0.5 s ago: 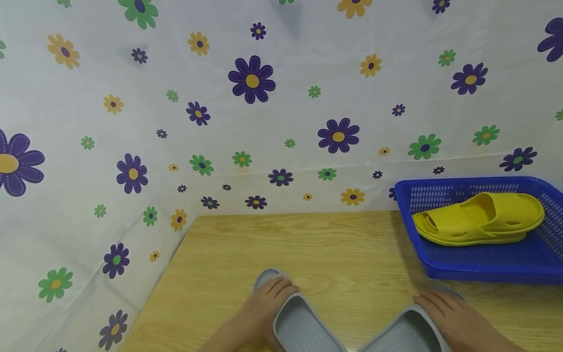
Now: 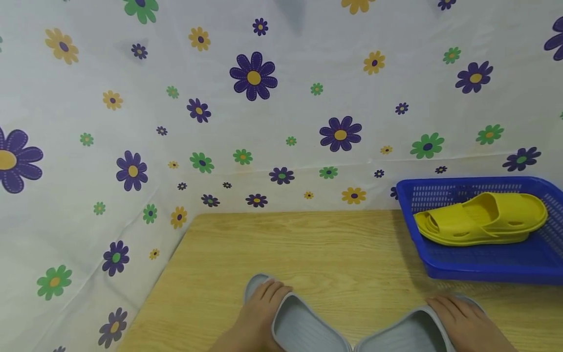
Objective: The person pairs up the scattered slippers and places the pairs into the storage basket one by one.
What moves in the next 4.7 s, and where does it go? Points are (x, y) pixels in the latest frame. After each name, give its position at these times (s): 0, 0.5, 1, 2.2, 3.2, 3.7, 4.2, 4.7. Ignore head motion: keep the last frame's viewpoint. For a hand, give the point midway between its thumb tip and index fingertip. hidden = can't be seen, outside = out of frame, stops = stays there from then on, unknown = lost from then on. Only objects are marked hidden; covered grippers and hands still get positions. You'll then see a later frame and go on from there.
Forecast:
gray slipper: (295, 322) (291, 323) (288, 324) (287, 325) (286, 326) (284, 319) (282, 316) (283, 309)
gray slipper: (419, 333) (424, 332) (427, 331) (429, 328) (430, 332) (436, 328) (441, 323) (445, 315)
left hand: (285, 312) (281, 313) (278, 314) (274, 315) (274, 318) (272, 310) (270, 306) (270, 299)
right hand: (410, 322) (413, 321) (416, 320) (413, 317) (415, 324) (420, 321) (424, 315) (430, 306)

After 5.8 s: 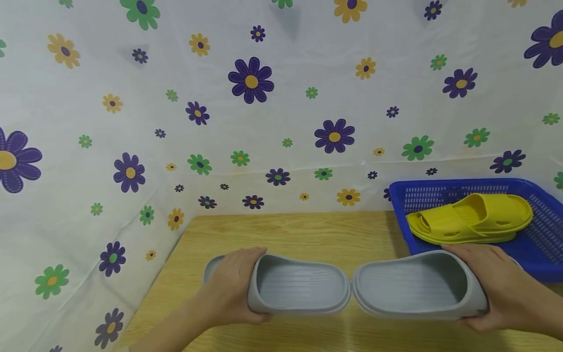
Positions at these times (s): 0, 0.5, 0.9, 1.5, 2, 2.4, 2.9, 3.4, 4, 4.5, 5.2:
gray slipper: (276, 284) (276, 279) (278, 279) (280, 280) (285, 281) (287, 280) (293, 280) (296, 279) (295, 282) (296, 283) (302, 283)
gray slipper: (437, 285) (434, 273) (428, 268) (418, 267) (409, 264) (403, 261) (398, 261) (390, 260) (379, 261) (375, 262) (367, 266)
right hand: (427, 277) (422, 266) (417, 261) (408, 260) (398, 257) (390, 255) (385, 254) (376, 254) (368, 254) (365, 256) (357, 259)

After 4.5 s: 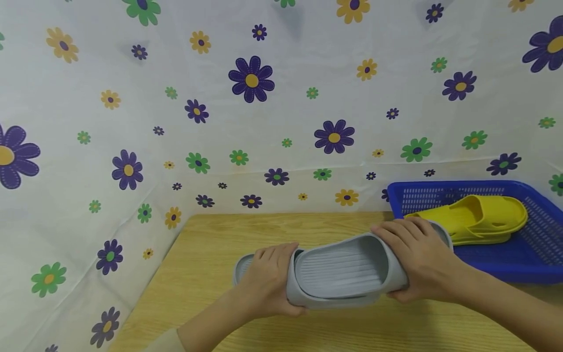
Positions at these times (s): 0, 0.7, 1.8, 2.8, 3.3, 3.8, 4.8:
gray slipper: (296, 283) (301, 283) (300, 287) (308, 283) (312, 284) (317, 285) (322, 281)
gray slipper: (374, 263) (367, 267) (360, 275) (365, 276) (368, 276) (368, 277) (365, 272)
left hand: (294, 271) (299, 271) (297, 274) (305, 276) (288, 282) (293, 280) (299, 275)
right hand: (364, 256) (357, 260) (371, 264) (378, 266) (380, 268) (379, 269) (372, 264)

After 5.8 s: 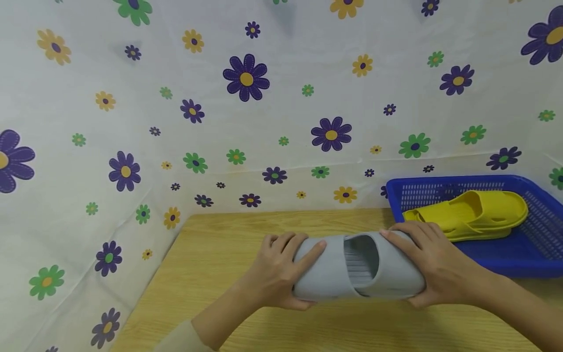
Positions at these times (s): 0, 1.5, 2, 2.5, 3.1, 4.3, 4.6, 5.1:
gray slipper: (333, 271) (373, 250) (387, 243) (407, 237) (430, 230) (467, 220) (468, 229) (457, 239)
gray slipper: (369, 263) (409, 243) (425, 236) (445, 232) (468, 225) (503, 213) (500, 220) (488, 227)
left hand: (310, 265) (342, 254) (355, 258) unknown
right hand: (372, 256) (403, 239) (418, 238) (440, 230) (465, 223) (503, 210) (498, 212) (476, 222)

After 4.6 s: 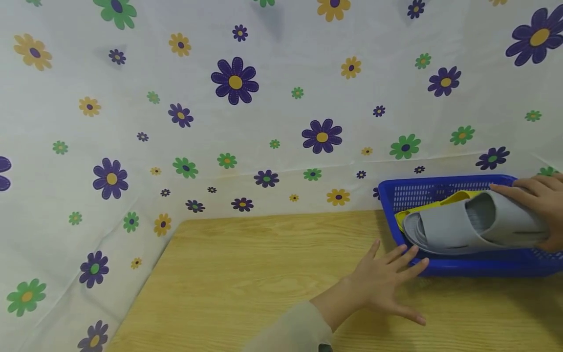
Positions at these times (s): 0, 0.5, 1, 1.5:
gray slipper: (459, 229) (449, 239) (450, 241) (456, 243)
gray slipper: (490, 219) (479, 227) (482, 230) (492, 240)
right hand: (488, 211) (467, 222) (469, 225) (476, 230)

